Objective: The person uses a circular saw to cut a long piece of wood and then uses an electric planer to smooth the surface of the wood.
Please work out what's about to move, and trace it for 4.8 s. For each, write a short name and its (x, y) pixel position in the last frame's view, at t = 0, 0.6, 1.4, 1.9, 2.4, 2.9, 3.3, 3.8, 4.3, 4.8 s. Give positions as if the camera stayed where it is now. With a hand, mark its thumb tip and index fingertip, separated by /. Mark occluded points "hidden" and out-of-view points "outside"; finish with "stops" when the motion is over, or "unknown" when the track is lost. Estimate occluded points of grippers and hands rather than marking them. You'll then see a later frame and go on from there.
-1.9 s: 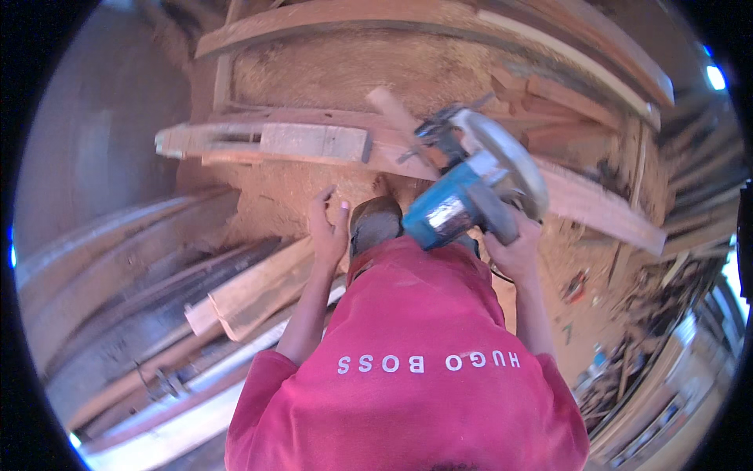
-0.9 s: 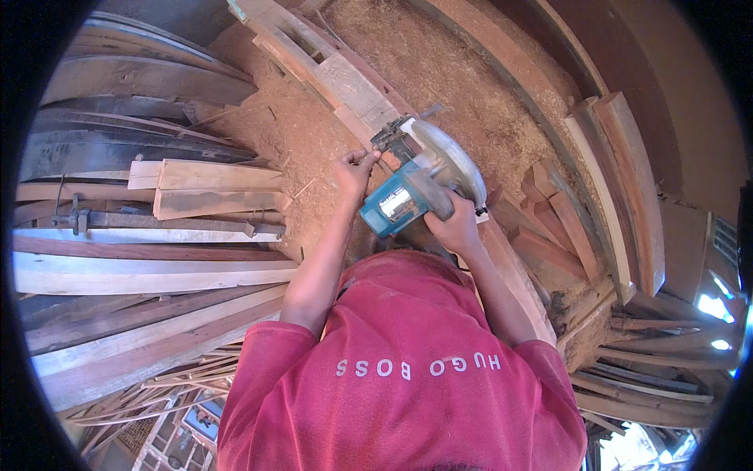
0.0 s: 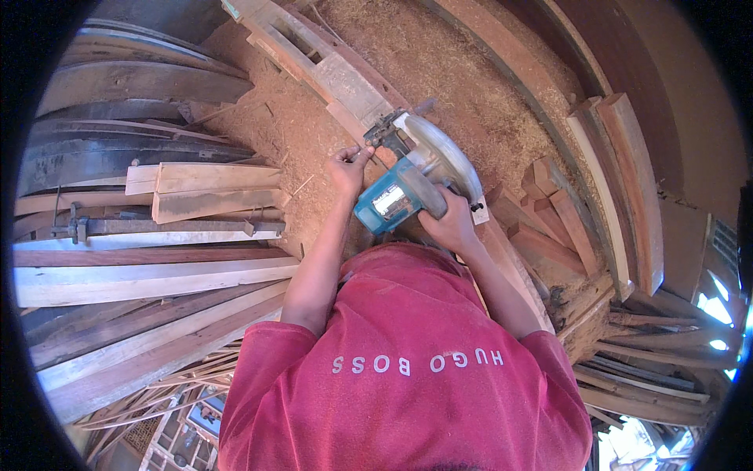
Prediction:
teal circular saw: (419, 174) (383, 138) (337, 86) (308, 62) (287, 37) (255, 17) (243, 10) (234, 3) outside (451, 240)
left hand: (369, 148)/(360, 151) (338, 116)/(331, 122) (302, 77)/(297, 83) (280, 58)/(277, 66) (258, 38)/(255, 45) (237, 22)/(234, 30) (224, 16)/(223, 22) (210, 13)/(210, 16) (181, 1)/outside (307, 76)/(341, 48)
right hand: (423, 212)/(426, 191) (383, 166)/(388, 146) (329, 101)/(339, 85) (296, 74)/(311, 59) (270, 48)/(281, 34) (234, 21)/(249, 11) (220, 12)/(234, 4) (205, 3)/outside (208, 26)/(218, 4) (381, 275)/(414, 276)

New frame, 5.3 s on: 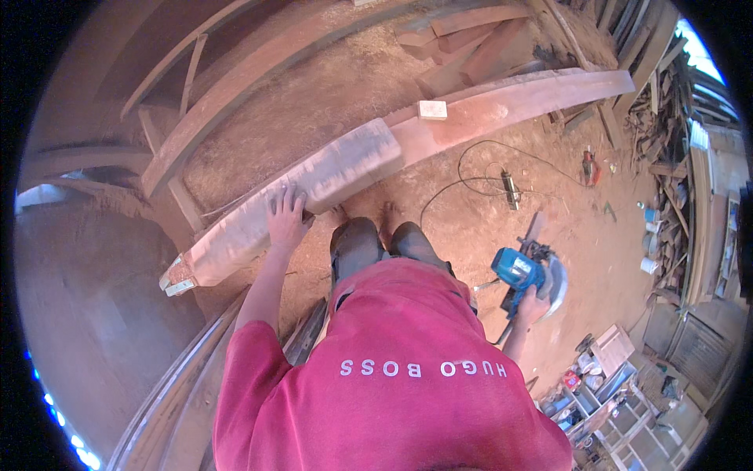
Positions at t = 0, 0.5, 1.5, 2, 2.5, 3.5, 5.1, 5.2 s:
teal circular saw: (529, 273) (478, 296) (493, 296) (556, 270) (569, 266) (559, 243) stops
orange electric planer: (589, 167) (589, 167) (589, 167) (589, 167) (589, 167) (589, 167) (617, 198) (615, 219)
thick wooden plank with a mortise slot: (296, 198) (301, 199) (270, 206) stops
left hand: (309, 219)/(299, 187) (302, 229)/(307, 178) (472, 105)/(474, 80) (591, 80)/(596, 71) (593, 69)/(597, 57) (596, 91)/(605, 81) (605, 170)/(605, 155) (543, 210)/(530, 216)
right hand: (532, 287)/(543, 277) (477, 301)/(484, 301) (499, 295)/(496, 302) (555, 268)/(563, 274) (559, 246)/(563, 246) (567, 182)/(564, 182) (624, 198)/(620, 197) (624, 208)/(618, 205)

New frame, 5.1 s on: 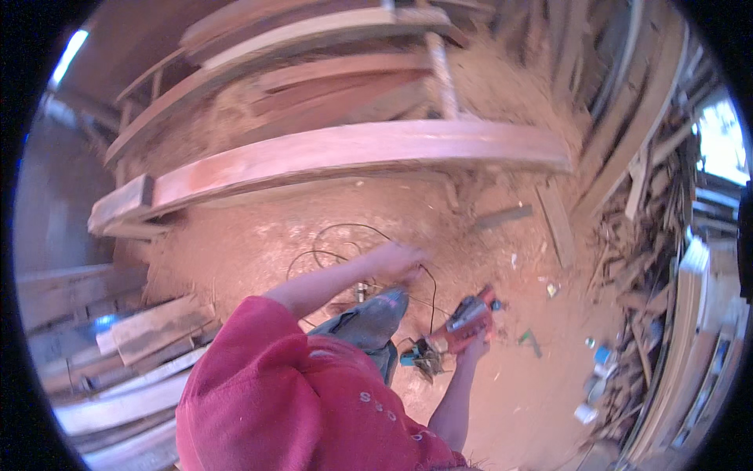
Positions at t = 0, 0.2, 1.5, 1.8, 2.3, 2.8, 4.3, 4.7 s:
orange electric planer: (468, 321) (436, 352) (135, 183) (124, 194) (130, 199) (108, 203) (112, 197) (112, 194)
left hand: (413, 270)/(424, 247) (287, 298)/(285, 301) (153, 279)/(167, 282) (137, 256)/(152, 245) (137, 241)/(149, 224) (141, 247)/(152, 228) (138, 244)/(150, 228) (135, 243)/(147, 227)
right hand: (482, 325)/(480, 322) (457, 339)/(457, 333) (134, 168)/(142, 181) (124, 184)/(131, 193) (126, 191)/(140, 195) (108, 198)/(112, 194) (110, 189)/(120, 193) (110, 185)/(118, 187)

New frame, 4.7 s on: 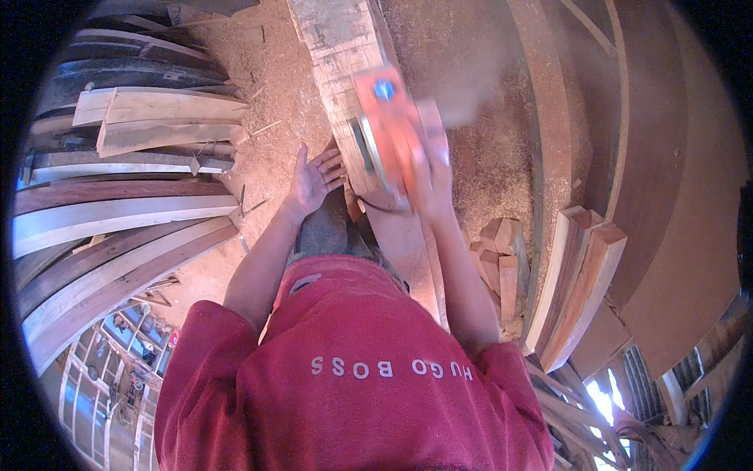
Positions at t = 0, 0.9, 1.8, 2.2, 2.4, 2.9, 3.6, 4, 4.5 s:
orange electric planer: (394, 130) outside (371, 161) (321, 21) outside outside outside outside outside
left hand: (302, 144)/(338, 152) (303, 143)/(339, 154) (301, 140)/(338, 147) (306, 113)/(337, 130) (309, 96)/(335, 114) (301, 83)/(293, 72) (287, 90)/(282, 98) (294, 89)/(290, 89) (278, 114)/(272, 115)
right hand: (415, 151)/(411, 132) outside (393, 187)/(381, 189) (332, 25)/(333, 28) outside outside outside unknown

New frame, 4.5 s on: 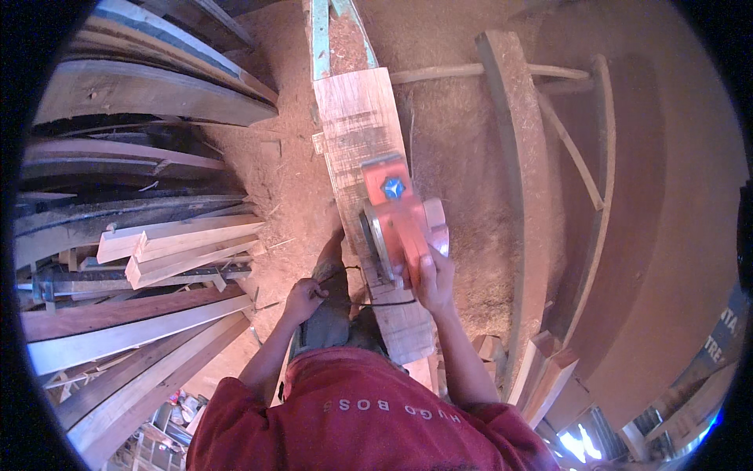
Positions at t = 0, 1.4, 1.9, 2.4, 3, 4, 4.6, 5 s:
orange electric planer: (400, 221) (388, 118) (385, 205) (356, 165) (383, 267) (397, 345) (350, 184) (342, 91)
left hand: (325, 295)/(319, 293) (325, 273)/(322, 268) (308, 285)/(302, 282) (308, 286)/(303, 284) (281, 300)/(296, 313) (306, 351)/(308, 355) (274, 290)/(285, 297) (280, 272)/(305, 275)
right hand: (414, 258)/(404, 247) (408, 108)/(400, 123) (405, 225)/(406, 193) (374, 178)/(368, 163) (407, 267)/(401, 266) (410, 356)/(398, 352) (366, 173)/(365, 190) (360, 65)/(358, 71)

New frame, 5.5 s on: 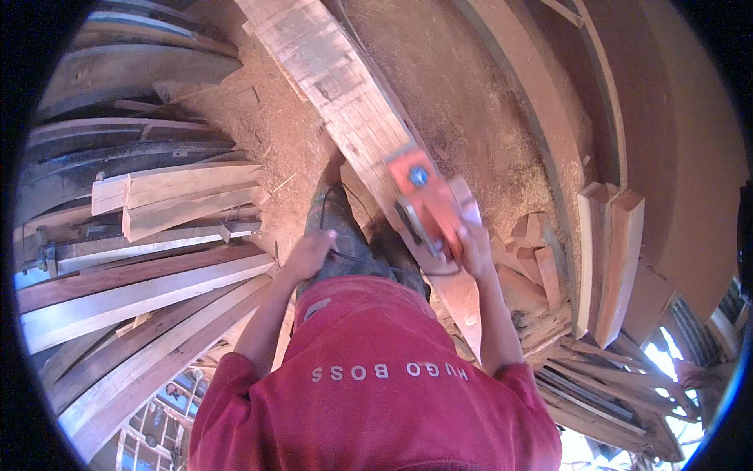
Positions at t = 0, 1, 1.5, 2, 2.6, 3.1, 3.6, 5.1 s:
orange electric planer: (429, 210) (310, 8) outside (335, 41) outside outside (488, 341) (321, 331)
thick wooden plank with a mortise slot: (347, 100) (347, 100) (347, 100) (347, 100) (347, 100) (347, 100) (329, 93) (450, 167)
left hand: (330, 233)/(330, 250) (258, 163)/(273, 185) (242, 129)/(267, 142) (256, 164)/(274, 185) (245, 144)/(268, 162) (258, 121)/(270, 144) (317, 133)/(371, 89) (437, 208)/(495, 210)
right hand: (456, 229)/(445, 225) (312, 1)/outside outside (359, 44)/(359, 37) outside outside (503, 353)/(496, 350) (328, 340)/(318, 332)

